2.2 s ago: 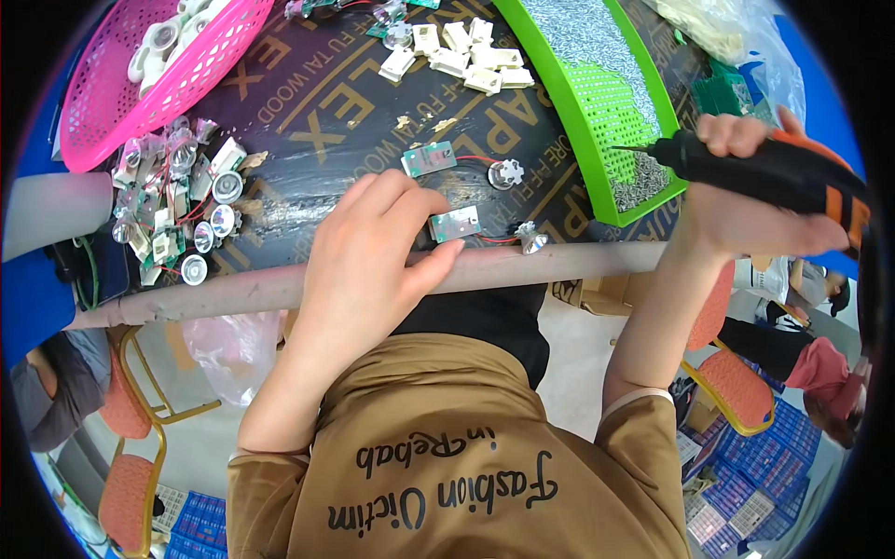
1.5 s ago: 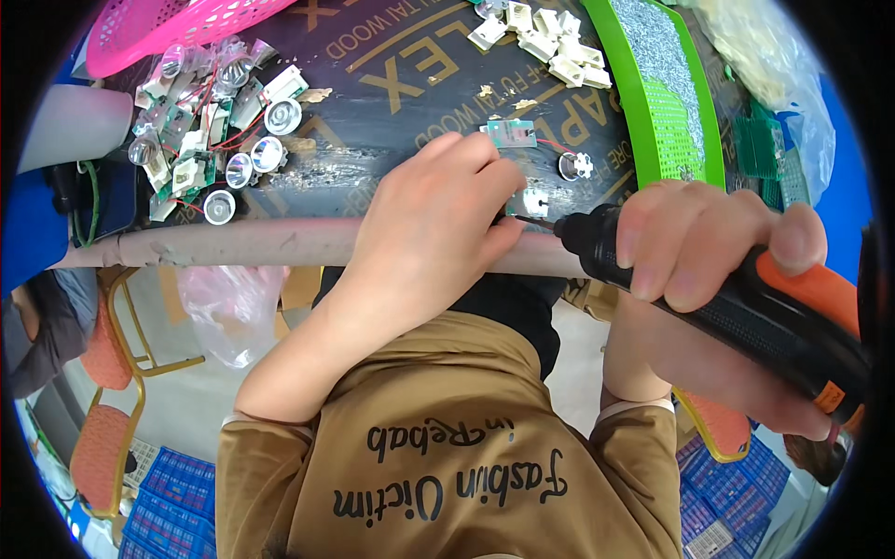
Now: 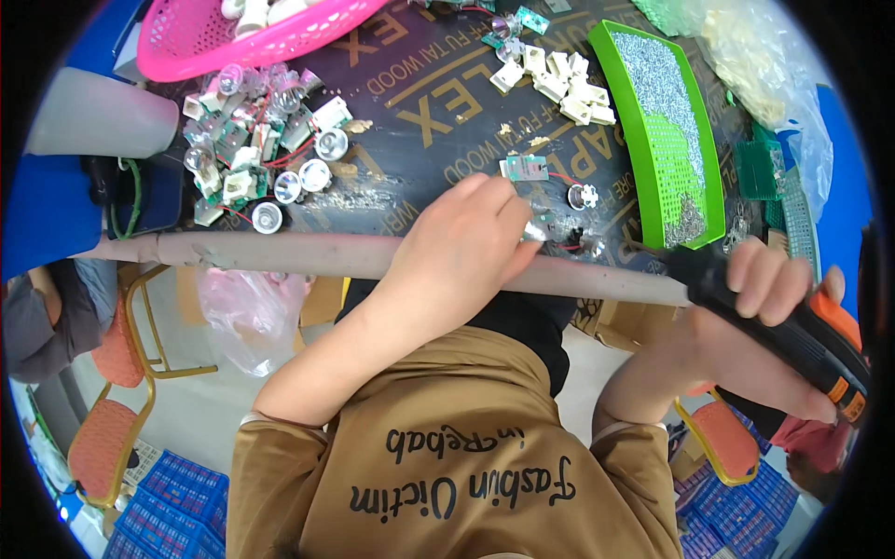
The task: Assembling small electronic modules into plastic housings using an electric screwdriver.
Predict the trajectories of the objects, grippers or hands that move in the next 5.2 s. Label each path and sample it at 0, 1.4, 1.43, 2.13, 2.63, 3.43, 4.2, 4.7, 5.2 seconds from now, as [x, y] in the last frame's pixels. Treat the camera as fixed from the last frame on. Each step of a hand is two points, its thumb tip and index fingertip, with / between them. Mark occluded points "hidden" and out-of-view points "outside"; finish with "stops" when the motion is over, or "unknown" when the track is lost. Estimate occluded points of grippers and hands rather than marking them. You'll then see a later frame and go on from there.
black and orange electric screwdriver: [769, 324] [765, 293] [764, 294] [766, 316] [790, 235] [779, 206] [731, 234] [727, 225] [723, 225]
green circuit board module with reflector and white housing: [526, 168] [524, 169] [524, 170] [547, 212] [544, 222] [544, 220] [552, 221] stops
left hand: [527, 248]/[523, 222] [517, 188]/[516, 153] [516, 187]/[514, 154] [534, 222]/[542, 195] [535, 236]/[535, 211] [537, 235]/[536, 208] [550, 231]/[549, 207] [551, 232]/[550, 207] unknown
right hand: [814, 450]/[829, 291] [784, 296]/[798, 272] [783, 300]/[798, 274] [784, 349]/[785, 278] [824, 325]/[801, 189] [818, 276]/[778, 161] [828, 374]/[777, 167] [818, 372]/[756, 154] [822, 376]/[748, 147]

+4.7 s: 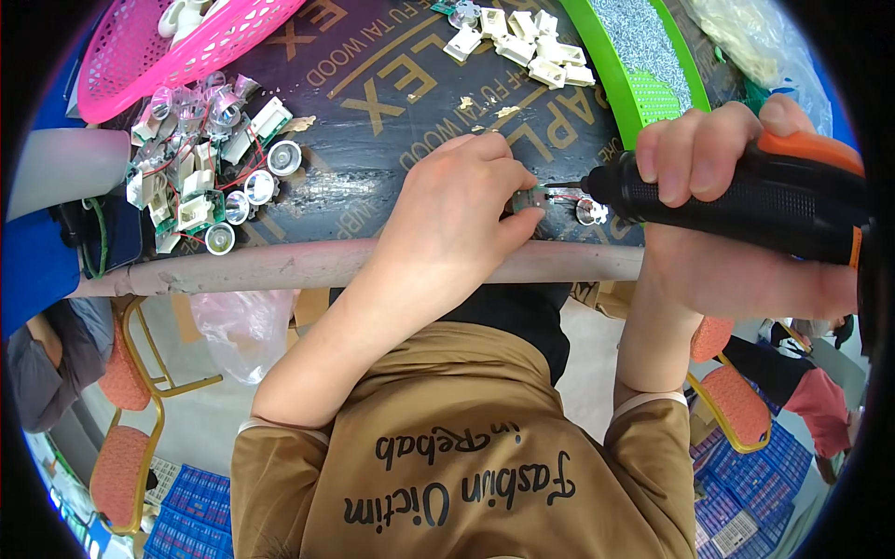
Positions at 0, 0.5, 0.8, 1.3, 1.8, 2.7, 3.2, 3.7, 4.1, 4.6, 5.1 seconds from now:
black and orange electric screwdriver: [734, 198] [731, 200] [730, 202] [736, 198] [799, 191] [793, 190] [740, 269] [727, 251] [726, 250] [725, 278] [729, 278]
right hand: [837, 377]/[769, 109] [842, 386]/[759, 100] [843, 287]/[749, 107] [824, 382]/[775, 114] [845, 284]/[808, 150] [841, 280]/[799, 147] [815, 446]/[840, 222] [790, 492]/[822, 212] [788, 499]/[807, 176] [766, 529]/[783, 163] [774, 502]/[743, 175]

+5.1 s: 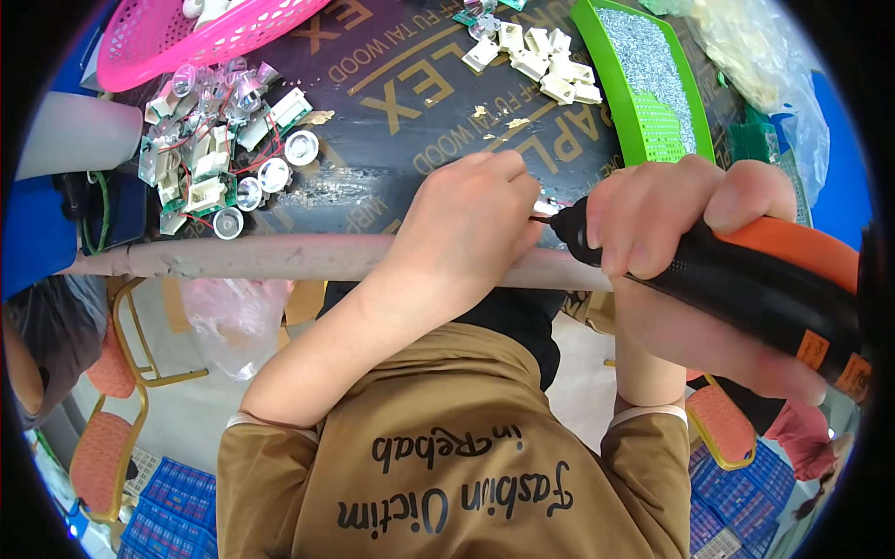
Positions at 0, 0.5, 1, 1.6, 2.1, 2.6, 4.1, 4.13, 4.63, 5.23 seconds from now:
black and orange electric screwdriver: [720, 282] [790, 243] [775, 216] stops
green circuit board module with reflector and white housing: [543, 208] [538, 205] [174, 145] hidden hidden hidden hidden hidden hidden hidden
green circuit board with wired reflector: hidden hidden outside outside [524, 136] [570, 227] [508, 201] [507, 201] [508, 201] [498, 213]
left hand: [530, 225]/[519, 212] [531, 221]/[537, 190] [176, 163]/[164, 126] [263, 167]/[261, 110] [514, 164]/[509, 83] [550, 246]/[605, 186] [481, 215]/[500, 158] [481, 216]/[499, 157] [484, 217]/[503, 157] [483, 230]/[492, 194]
right hand: [768, 491]/[733, 185] [815, 260]/[800, 215] [695, 223]/[729, 224] outside [595, 221]/[595, 183] [540, 274]/[577, 216] [516, 222]/[519, 190] [515, 221]/[518, 190] [521, 217]/[517, 190] [546, 167]/[541, 122]

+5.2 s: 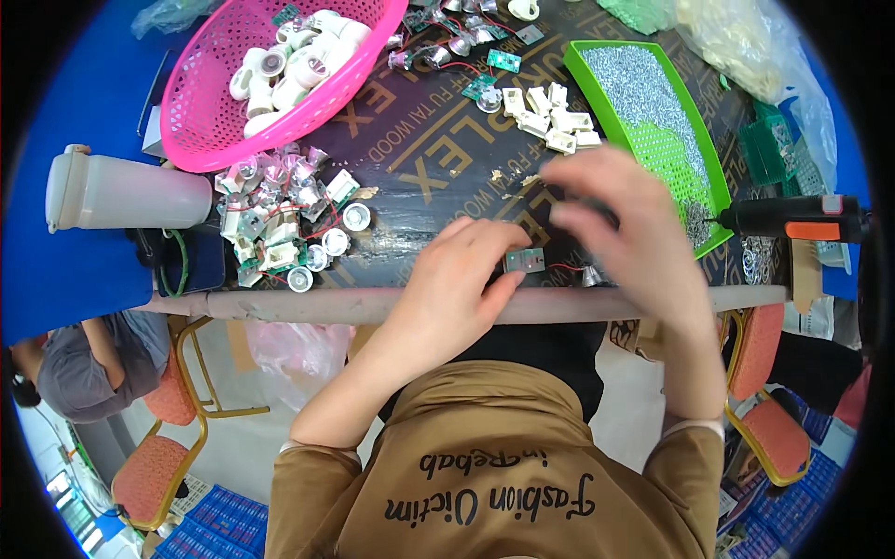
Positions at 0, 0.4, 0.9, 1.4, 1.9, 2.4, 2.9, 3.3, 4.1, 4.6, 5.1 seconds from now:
green circuit board with wired reflector: [478, 87] [480, 74] [540, 45] outside [633, 101] [588, 165] [591, 227] [611, 233] [543, 194] [507, 195] [500, 198]
small white plastic housing: hidden hidden hidden hidden hidden hidden [557, 142] [549, 166] [490, 193] [501, 199] [496, 201]
left hand: [514, 275]/[518, 244] [521, 285]/[524, 248] [501, 80]/[487, 33] [489, 52]/[477, 14] [608, 99]/[594, 109] [568, 169]/[550, 173] [537, 152]/[547, 128] [543, 179]/[544, 152] [489, 200]/[504, 162] [491, 208]/[517, 138] [484, 210]/[506, 135]
right hand: [560, 215]/[550, 176] [497, 73]/[478, 64] [547, 53]/[537, 48] [575, 0]/[558, 2] [660, 100]/[623, 99] [589, 189]/[603, 157] [598, 245]/[609, 219] [611, 254]/[626, 227] [556, 213]/[554, 184] [525, 206]/[516, 186] [519, 204]/[515, 190]

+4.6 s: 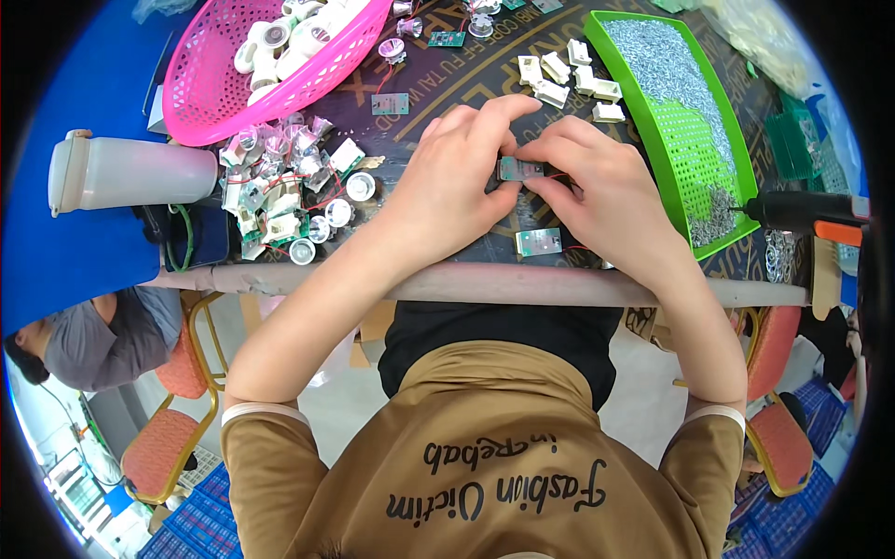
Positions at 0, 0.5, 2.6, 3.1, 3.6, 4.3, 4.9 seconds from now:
green circuit board with wired reflector: [522, 169] [514, 171] [540, 181] stops
green circuit board with wired reflector: [390, 103] [390, 103] [599, 80] [634, 112] [682, 93] [636, 106] [545, 113]
small white plastic housing: [551, 94] [551, 94] [551, 94] [551, 94] [551, 94] [564, 101] [529, 111]
left hand: [504, 182]/[532, 108] [496, 184]/[520, 105] [559, 52]/[554, 64] [599, 78]/[589, 92] [516, 134]/[507, 109] [562, 109]/[552, 80] [517, 122]/[514, 99]

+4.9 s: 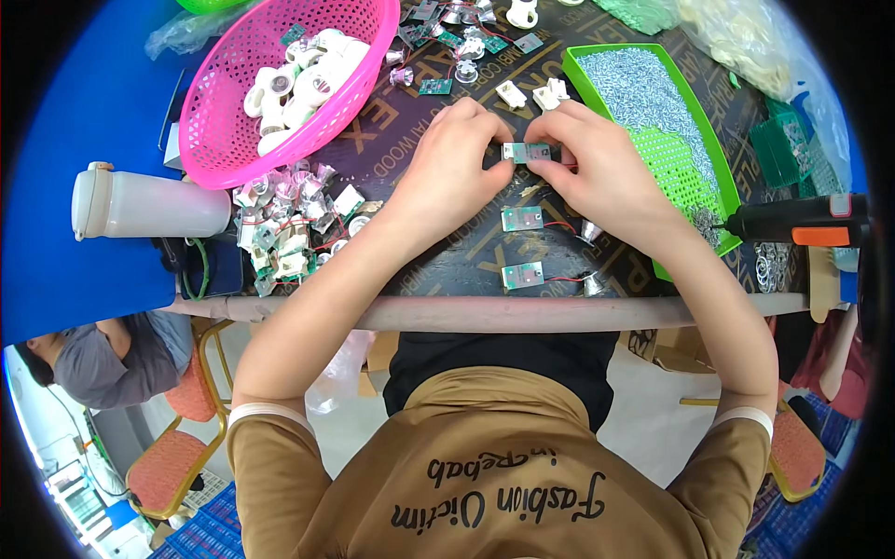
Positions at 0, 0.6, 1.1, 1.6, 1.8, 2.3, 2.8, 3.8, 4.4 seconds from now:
black and orange electric screwdriver: [797, 222] [797, 222] [797, 222] [797, 222] [791, 230] [807, 249] [831, 250] [840, 320] [832, 296]
green circuit board with wired reflector: [523, 275] [523, 275] [523, 275] [523, 275] [523, 275] [533, 272] stops
left hand: [504, 162]/[501, 140] [506, 170]/[505, 141] [465, 156]/[490, 107] [500, 301]/[495, 265] [516, 297]/[515, 260] [531, 289]/[527, 265] [537, 289]/[535, 259] [700, 304]/[707, 249] [538, 318]/[545, 305]
right hand: [540, 164]/[540, 143] [531, 166]/[530, 146] [533, 171]/[534, 142] [847, 282]/[858, 264] [811, 235]/[818, 185] [803, 243]/[824, 191] [839, 238]/[847, 191] unknown

